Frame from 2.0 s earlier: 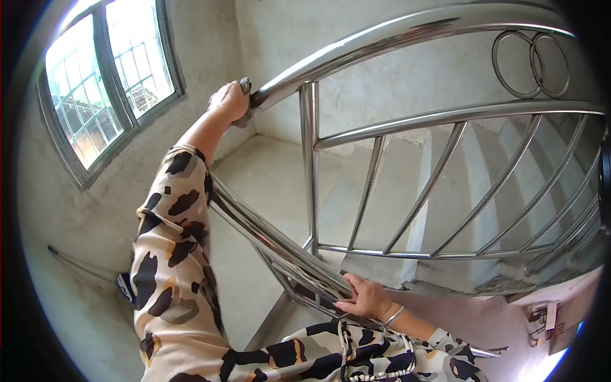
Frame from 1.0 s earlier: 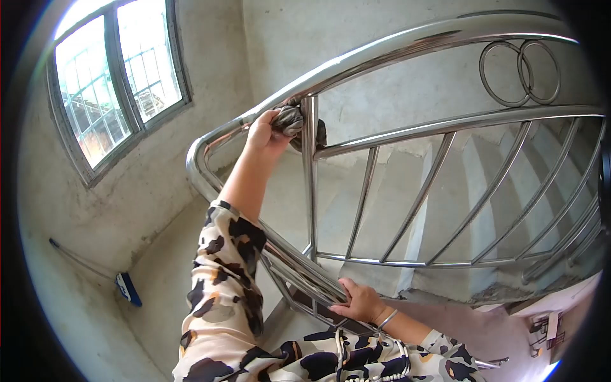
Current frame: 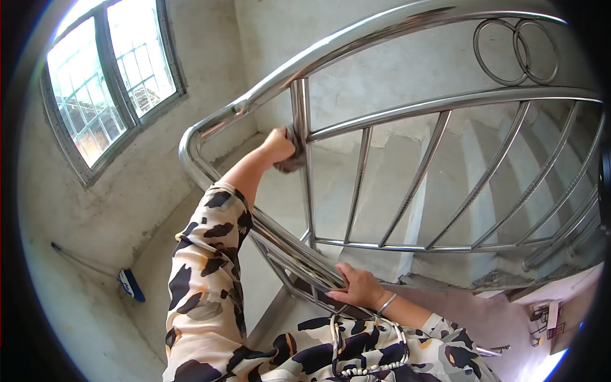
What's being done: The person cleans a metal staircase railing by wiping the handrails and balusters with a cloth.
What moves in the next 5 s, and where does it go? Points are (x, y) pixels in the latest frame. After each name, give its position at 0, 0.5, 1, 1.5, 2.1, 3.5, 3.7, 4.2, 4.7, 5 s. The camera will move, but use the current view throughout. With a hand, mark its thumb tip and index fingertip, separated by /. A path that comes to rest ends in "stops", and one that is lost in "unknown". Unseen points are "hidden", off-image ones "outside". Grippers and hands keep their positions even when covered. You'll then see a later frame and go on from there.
gray cleaning cloth: (292, 153) (316, 85) (319, 122) (316, 135) (424, 101) (353, 240) (366, 192) (352, 222) (358, 195) (349, 243)
left hand: (290, 144)/(292, 136) (317, 112)/(328, 84) (306, 136)/(321, 119) (313, 155)/(321, 130) (406, 134)/(411, 108) (245, 116)/(237, 101) stops
right hand: (331, 293)/(339, 271) (333, 294)/(340, 271) (333, 294)/(340, 271) (333, 294)/(341, 270) (332, 294)/(340, 270) (346, 235)/(358, 225) (365, 191)/(375, 175) (357, 215)/(360, 204) (351, 202)/(363, 188) (350, 243)/(354, 234)

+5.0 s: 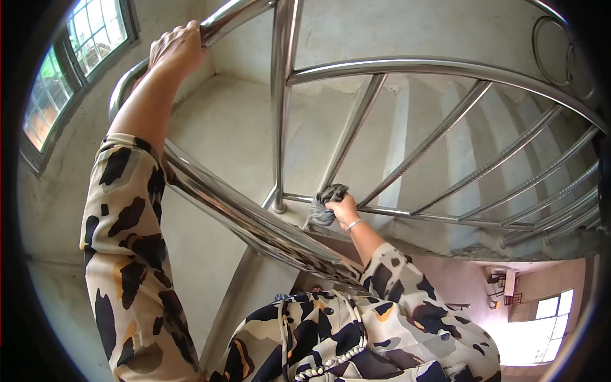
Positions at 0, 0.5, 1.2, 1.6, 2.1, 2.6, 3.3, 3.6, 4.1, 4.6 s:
gray cleaning cloth: (326, 205) (456, 129) (454, 136) (389, 189) (555, 166) (430, 214) (489, 168) (431, 219) (573, 147) (483, 214)
left hand: (200, 44)/(192, 31) (200, 49)/(190, 30) (197, 49)/(191, 29) (195, 49)/(190, 30) (194, 49)/(188, 25) (189, 50)/(186, 22) stops
right hand: (328, 205)/(331, 194) (442, 134)/(447, 133) (442, 138)/(450, 132) (379, 189)/(390, 182) (536, 163)/(543, 156) (421, 208)/(432, 203) (478, 164)/(492, 159) (432, 213)/(441, 209) (571, 139)/(578, 145) (487, 204)/(494, 203)

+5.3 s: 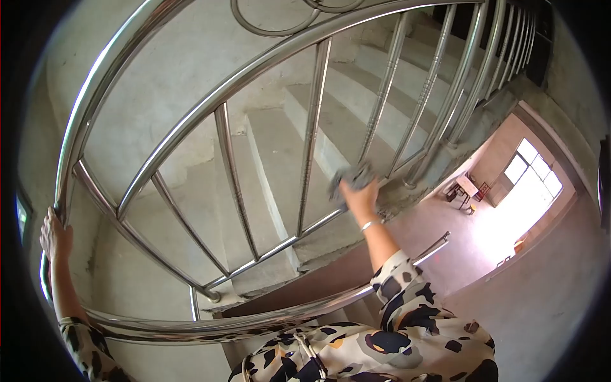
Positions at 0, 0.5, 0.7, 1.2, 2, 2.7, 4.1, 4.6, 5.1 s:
gray cleaning cloth: (350, 181) (451, 29) (442, 28) (391, 171) (423, 92) (406, 37) (359, 175) (340, 96) (297, 227)
right hand: (344, 177)/(359, 166) (444, 19)/(457, 23) (434, 22)/(448, 26) (385, 165)/(402, 154) (422, 79)/(430, 79) (409, 21)/(411, 17) (355, 164)/(361, 157) (339, 88)/(338, 83) (294, 224)/(300, 210)

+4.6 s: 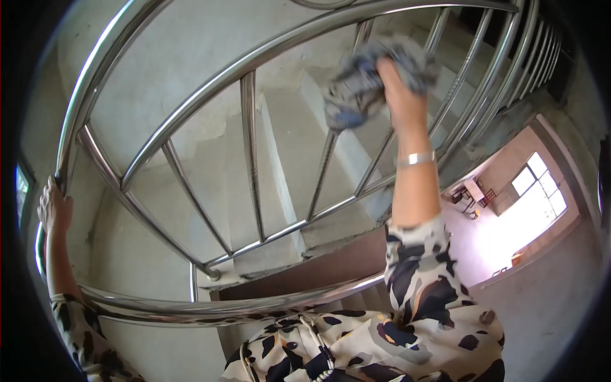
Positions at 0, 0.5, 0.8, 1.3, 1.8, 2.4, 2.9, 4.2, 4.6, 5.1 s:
gray cleaning cloth: (376, 80) (309, 211) (324, 175) (345, 126) (309, 225) (261, 173) (272, 219) (194, 198) (231, 253) (286, 181)
right hand: (376, 71)/(375, 66) (306, 207)/(314, 194) (325, 161)/(331, 155) (357, 102)/(361, 95) (310, 208)/(311, 201) (250, 186)/(250, 171) (261, 217)/(266, 210) (190, 213)/(192, 183) (230, 246)/(225, 241) (260, 196)/(259, 170)

